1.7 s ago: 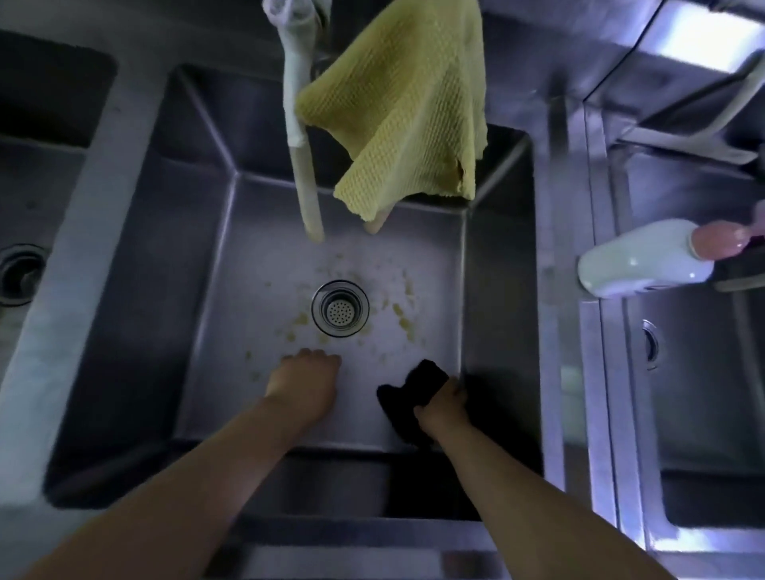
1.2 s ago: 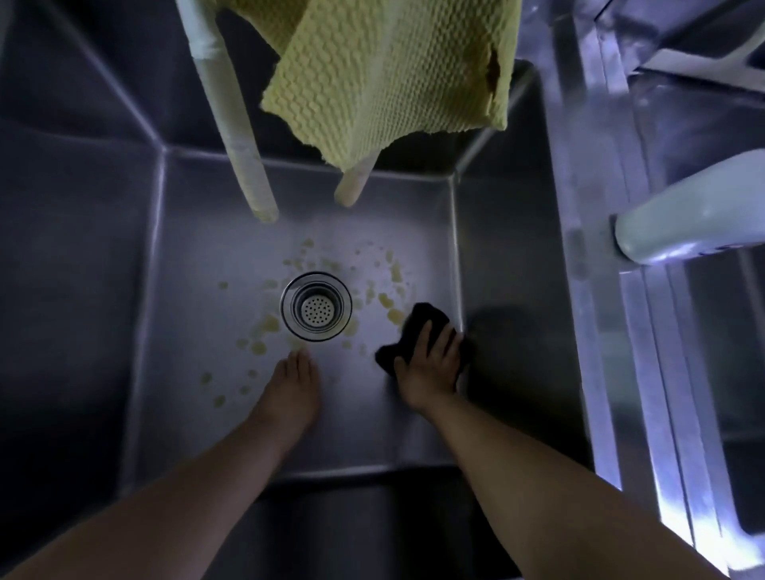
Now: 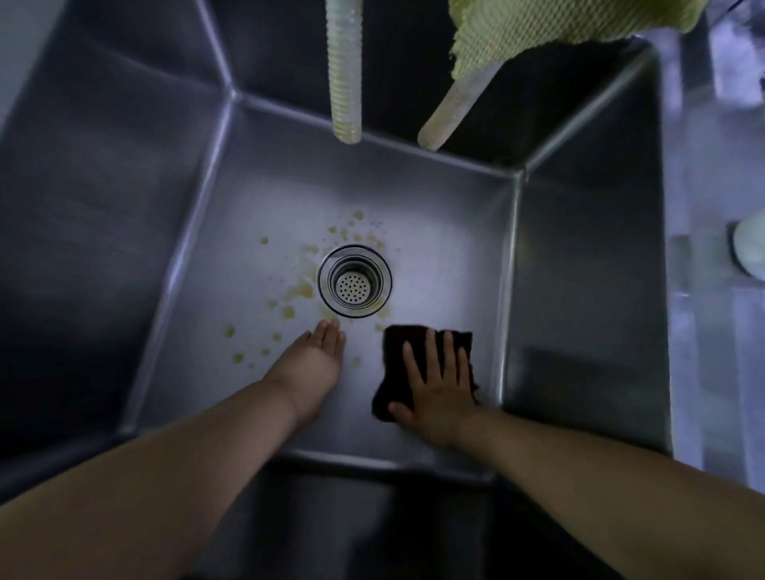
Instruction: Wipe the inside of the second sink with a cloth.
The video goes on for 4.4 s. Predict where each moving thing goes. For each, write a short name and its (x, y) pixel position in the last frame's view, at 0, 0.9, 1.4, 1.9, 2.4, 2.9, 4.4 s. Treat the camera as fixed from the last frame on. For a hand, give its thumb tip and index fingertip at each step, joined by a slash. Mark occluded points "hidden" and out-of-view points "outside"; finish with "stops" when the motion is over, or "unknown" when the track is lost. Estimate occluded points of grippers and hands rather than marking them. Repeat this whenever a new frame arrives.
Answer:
dark brown cloth: (424, 372) (383, 185) (339, 212) (436, 199) (264, 132) (440, 191) (308, 380)
left hand: (308, 388)/(340, 324) (213, 336)/(225, 270) (215, 368)/(224, 273) (217, 328)/(223, 269) (214, 326)/(225, 266) (213, 354)/(225, 270) (108, 341)/(106, 310)
right hand: (388, 403)/(411, 341) (345, 190)/(377, 154) (300, 229)/(317, 183) (401, 184)/(448, 170) (231, 151)/(240, 108) (416, 195)/(432, 157) (297, 430)/(278, 371)

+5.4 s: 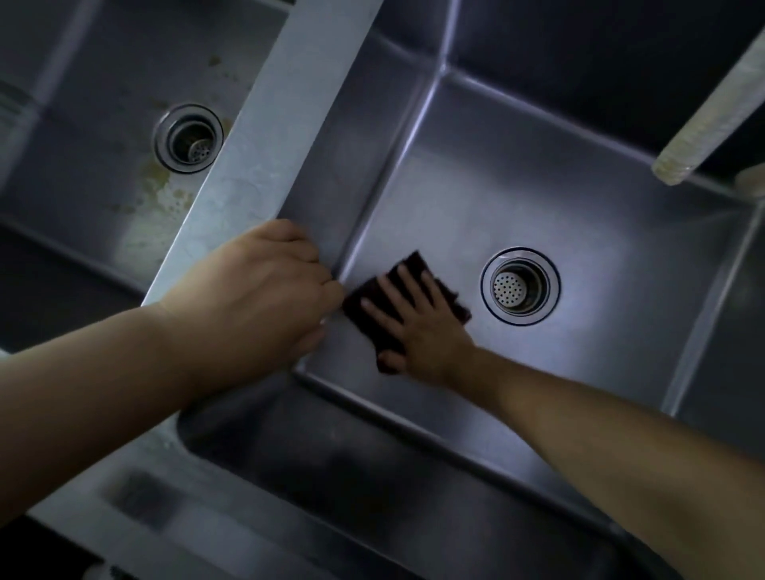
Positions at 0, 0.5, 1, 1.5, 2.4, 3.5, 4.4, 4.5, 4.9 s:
dark brown cloth: (404, 311) (437, 261) (375, 306) (456, 399) (529, 229) (404, 372) (552, 371) (508, 400) (607, 321)
left hand: (318, 323)/(305, 315) (313, 312)/(298, 315) (318, 313)/(300, 308) (327, 322)/(299, 320) (322, 334)/(326, 297) (320, 338)/(328, 303) (425, 338)/(455, 306) (427, 342)/(469, 290) (424, 346)/(471, 292)
right hand: (387, 357)/(369, 301) (418, 298)/(411, 244) (343, 348)/(334, 298) (445, 441)/(416, 409) (486, 248)/(505, 197) (390, 414)/(372, 375) (501, 398)/(529, 336) (477, 441)/(484, 375) (558, 341)/(587, 284)

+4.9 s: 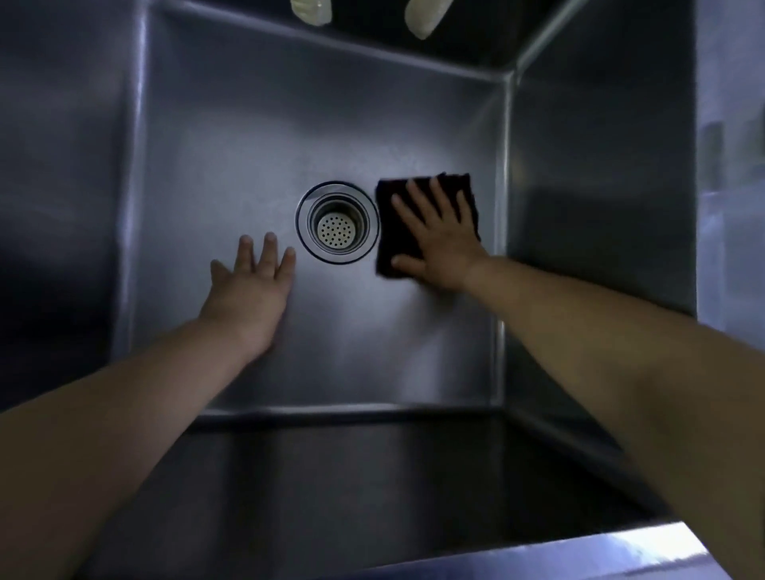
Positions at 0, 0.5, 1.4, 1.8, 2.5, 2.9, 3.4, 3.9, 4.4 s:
dark brown cloth: (426, 225) (440, 322) (356, 226) (357, 216) (370, 217) (369, 217) (357, 220) (375, 224) (408, 260)
left hand: (260, 321)/(287, 244) (262, 320)/(286, 243) (269, 317)/(286, 237) (286, 273)/(313, 201) (288, 288)/(319, 205) (286, 287)/(318, 204) (284, 288)/(319, 207) (284, 287)/(320, 207) (289, 287)/(277, 180)
right hand: (394, 261)/(397, 195) (395, 341)/(434, 284) (321, 227)/(331, 240) (326, 237)/(327, 233) (318, 230)/(329, 241) (315, 227)/(320, 229) (333, 242)/(335, 240) (321, 235)/(332, 229) (391, 272)/(393, 238)

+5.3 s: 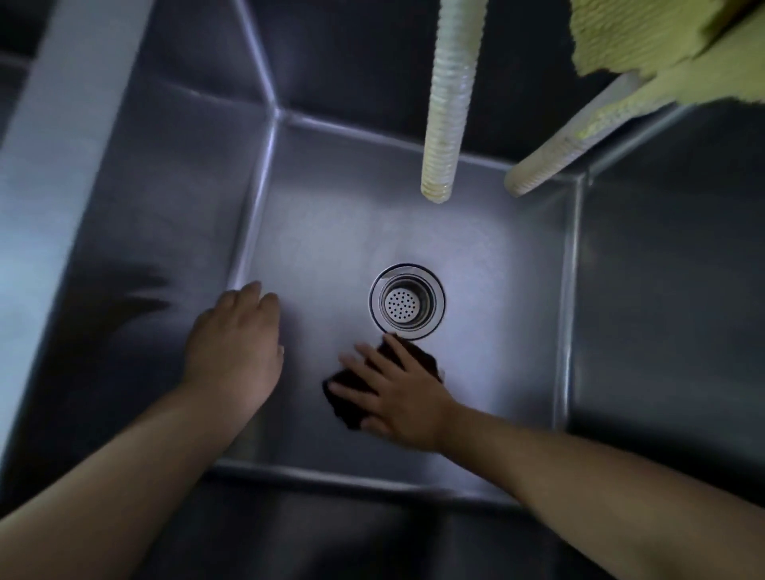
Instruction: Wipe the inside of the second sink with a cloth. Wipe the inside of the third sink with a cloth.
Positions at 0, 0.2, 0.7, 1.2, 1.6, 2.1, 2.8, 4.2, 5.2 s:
dark brown cloth: (380, 383) (427, 434) (331, 235) (486, 311) (371, 369) (491, 367) (434, 188) (494, 421) outside
left hand: (273, 348)/(265, 306) (281, 355)/(274, 313) (272, 328)/(260, 300) (281, 319)/(267, 302) (283, 326)/(273, 303) (287, 331)/(277, 315) (276, 318)/(262, 303) (102, 570)/(157, 496) unknown
right hand: (364, 416)/(339, 378) (410, 474)/(383, 430) (298, 253)/(297, 207) (452, 314)/(472, 274) (332, 399)/(325, 354) (465, 391)/(453, 347) (398, 177)/(434, 144) (503, 402)/(483, 402) unknown

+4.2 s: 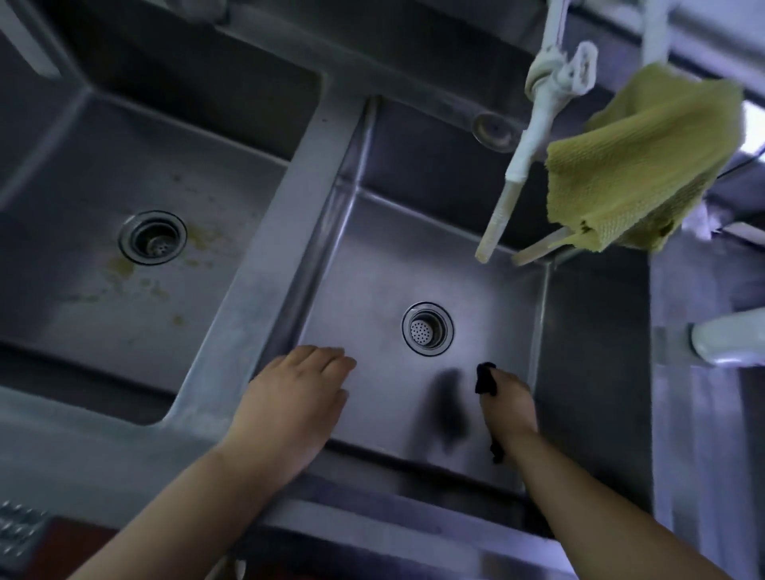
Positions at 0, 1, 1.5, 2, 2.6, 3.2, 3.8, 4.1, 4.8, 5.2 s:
dark brown cloth: (489, 401) outside (89, 204) (140, 311) (212, 306) (199, 330) (271, 221) (282, 191) (187, 292) (236, 184)
left hand: (338, 396)/(345, 379) outside (63, 189)/(39, 173) (118, 293)/(119, 287) (82, 270)/(112, 247) (80, 290)/(110, 227) (60, 297)/(84, 225) (61, 301)/(83, 226) (57, 289)/(78, 221) (56, 294)/(77, 221)
right hand: (495, 389)/(483, 389) (37, 241)/outside (133, 220)/(113, 205) (187, 297)/(188, 289) (183, 303)/(229, 284) (177, 305)/(229, 329) (245, 209)/(283, 198) (256, 187)/(285, 166) (154, 281)/(206, 267) (205, 176)/(245, 164)

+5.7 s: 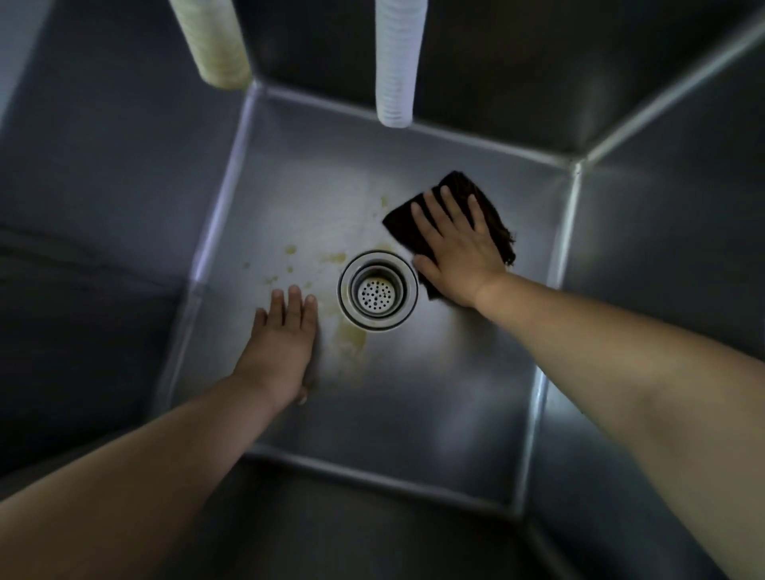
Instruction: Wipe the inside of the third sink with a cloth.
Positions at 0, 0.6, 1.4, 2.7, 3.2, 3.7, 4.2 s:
dark brown cloth: (451, 233) (399, 422) (385, 207) (412, 170) (492, 191) (295, 159) (299, 386)
left hand: (301, 396)/(304, 291) (271, 384)/(288, 299) (248, 323)/(250, 263) (250, 305)/(240, 241) (253, 306)/(249, 234) (238, 308)/(239, 239) (172, 293)/(174, 282)
right hand: (414, 254)/(417, 204) (375, 474)/(366, 411) (351, 215)/(372, 171) (386, 180)/(391, 136) (468, 175)/(512, 158) (272, 178)/(261, 128) (287, 433)/(256, 387)

